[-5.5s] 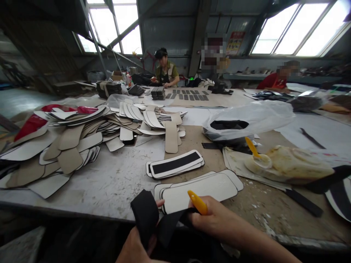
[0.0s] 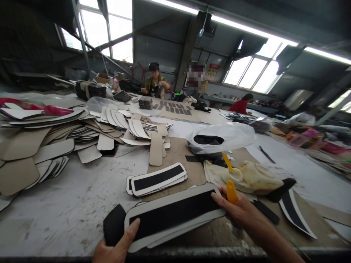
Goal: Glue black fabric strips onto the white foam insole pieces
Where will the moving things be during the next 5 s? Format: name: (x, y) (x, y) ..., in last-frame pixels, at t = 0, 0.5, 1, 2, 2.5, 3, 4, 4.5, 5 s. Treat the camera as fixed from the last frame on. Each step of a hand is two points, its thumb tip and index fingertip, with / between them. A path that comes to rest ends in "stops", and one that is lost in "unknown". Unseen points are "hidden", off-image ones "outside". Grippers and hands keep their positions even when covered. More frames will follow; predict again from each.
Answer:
yellow-handled glue brush: (232, 194) (234, 196) (239, 198) (220, 184) (213, 179) (194, 158) (268, 167) (247, 167) (266, 180)
bunch of black fabric strips: (114, 225) (116, 225) (117, 225) (116, 212) (116, 196) (115, 182) hidden hidden (135, 220)
white foam insole piece: (174, 216) (171, 214) (181, 217) (174, 205) (160, 195) (158, 176) stops
black fabric strip: (174, 215) (171, 214) (181, 217) (174, 204) (160, 195) (158, 175) stops
right hand: (212, 194)/(215, 201) (216, 193)/(219, 203) (218, 196)/(216, 196) (204, 185)/(204, 190) (198, 179)/(206, 189) (184, 162)/(191, 167) (265, 157)/(260, 166) (239, 167)/(240, 170) (262, 173)/(266, 184)

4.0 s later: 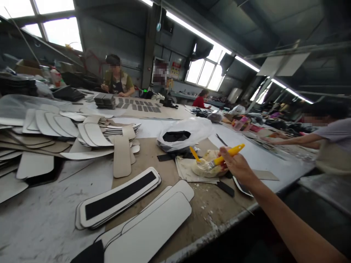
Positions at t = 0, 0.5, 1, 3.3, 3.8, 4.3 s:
yellow-handled glue brush: (224, 156) (209, 158) (223, 166) (131, 250) (139, 251) (191, 209)
right hand: (221, 148)/(218, 156) (203, 159)/(204, 162) (220, 161)/(223, 169) outside outside/(121, 260) (176, 215)/(184, 220)

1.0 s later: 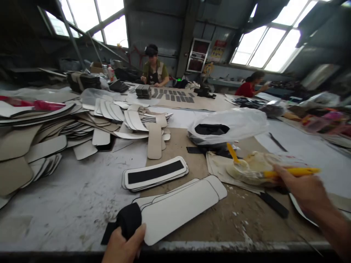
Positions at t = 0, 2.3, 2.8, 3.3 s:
yellow-handled glue brush: (277, 174) (161, 220) (167, 224) (221, 208)
bunch of black fabric strips: (127, 221) hidden (117, 258) (111, 250)
black fabric strip: hidden hidden (142, 245) (170, 236)
right hand: (273, 167)/(276, 178) (140, 230)/(150, 235) (144, 232)/(152, 223) (203, 208)/(211, 216)

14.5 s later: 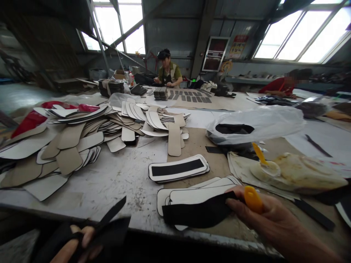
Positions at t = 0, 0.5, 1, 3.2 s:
yellow-handled glue brush: (253, 201) (238, 244) (259, 205) (268, 189)
bunch of black fabric strips: hidden hidden (149, 202) (159, 191)
white foam insole piece: (200, 196) (200, 196) (200, 196) (212, 197)
black fabric strip: (199, 213) (199, 262) (204, 210) (211, 195)
right hand: (227, 203)/(235, 213) (220, 243)/(211, 257) (241, 203)/(243, 209) (249, 187)/(260, 198)

